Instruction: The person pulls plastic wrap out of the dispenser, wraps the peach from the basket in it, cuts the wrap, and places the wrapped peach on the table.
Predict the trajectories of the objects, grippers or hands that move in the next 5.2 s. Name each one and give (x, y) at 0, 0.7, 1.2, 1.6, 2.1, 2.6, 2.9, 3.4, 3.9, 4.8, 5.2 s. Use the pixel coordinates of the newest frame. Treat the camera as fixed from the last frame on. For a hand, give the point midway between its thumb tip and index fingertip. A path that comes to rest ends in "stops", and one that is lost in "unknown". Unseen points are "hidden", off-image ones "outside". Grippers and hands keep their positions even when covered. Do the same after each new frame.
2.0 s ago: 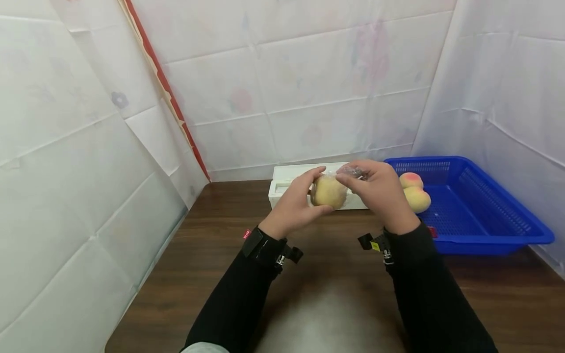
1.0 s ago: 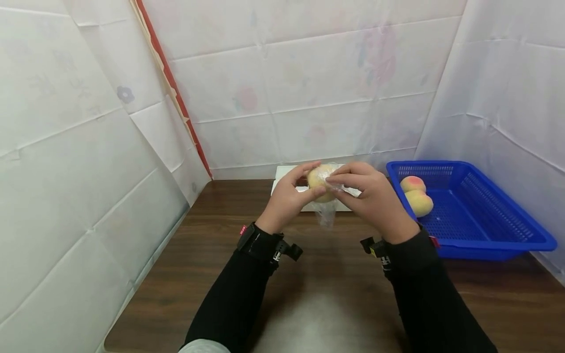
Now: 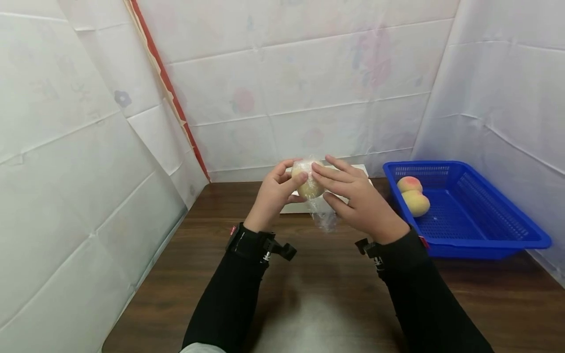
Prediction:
yellow peach in clear plastic wrap: (309, 179) (325, 185) (332, 192) (328, 193) (320, 185) (319, 191) (317, 189) (315, 182) (306, 174) (308, 177) (322, 182)
left hand: (298, 166) (313, 175) (319, 188) (324, 192) (317, 189) (317, 193) (314, 187) (308, 178) (294, 167) (301, 174) (317, 178)
right hand: (313, 184) (320, 174) (328, 175) (331, 178) (323, 182) (326, 186) (322, 186) (314, 188) (308, 188) (322, 166) (320, 167)

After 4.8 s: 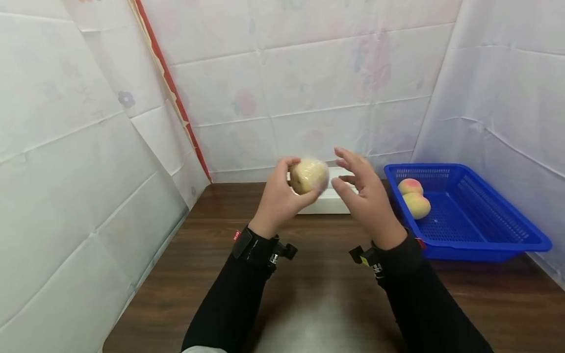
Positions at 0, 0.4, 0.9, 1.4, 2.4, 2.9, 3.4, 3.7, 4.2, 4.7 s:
yellow peach in clear plastic wrap: (310, 177) (324, 183) (315, 188) (314, 187) (321, 189) (315, 194) (318, 190) (317, 193) (313, 190) (317, 187)
left hand: (304, 175) (319, 178) (302, 173) (300, 170) (307, 174) (296, 170) (301, 170) (303, 174) (299, 168) (298, 166)
right hand: (324, 167) (322, 168) (314, 172) (309, 175) (313, 177) (303, 183) (312, 175) (309, 184) (300, 190) (306, 187)

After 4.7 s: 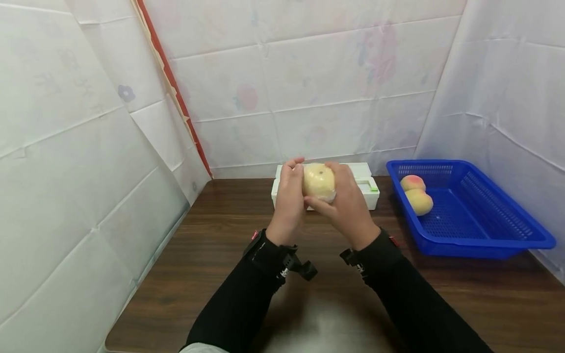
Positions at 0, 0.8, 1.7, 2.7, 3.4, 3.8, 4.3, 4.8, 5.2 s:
yellow peach in clear plastic wrap: (318, 182) (313, 186) (309, 180) (319, 189) (301, 188) (315, 180) (315, 184) (319, 185) (314, 186)
left hand: (298, 161) (295, 162) (291, 161) (303, 170) (286, 162) (300, 161) (304, 166) (313, 170) (308, 168)
right hand: (307, 183) (297, 184) (308, 172) (320, 173) (299, 183) (315, 167) (303, 180) (310, 182) (306, 178)

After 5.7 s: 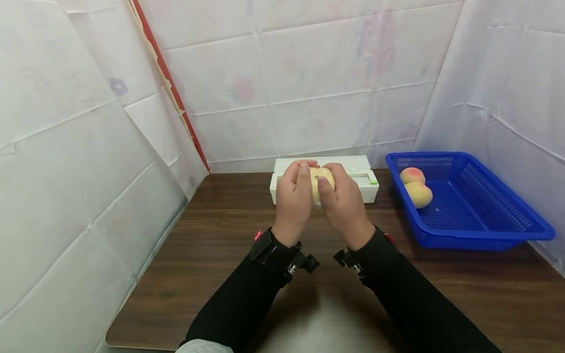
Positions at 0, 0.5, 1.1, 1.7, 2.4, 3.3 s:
yellow peach in clear plastic wrap: (319, 184) (320, 189) (319, 224) (325, 233) (325, 240) hidden
left hand: (305, 165) (316, 184) (312, 226) (316, 235) (317, 242) unknown
right hand: (312, 172) (312, 178) (311, 218) (315, 230) (317, 236) unknown

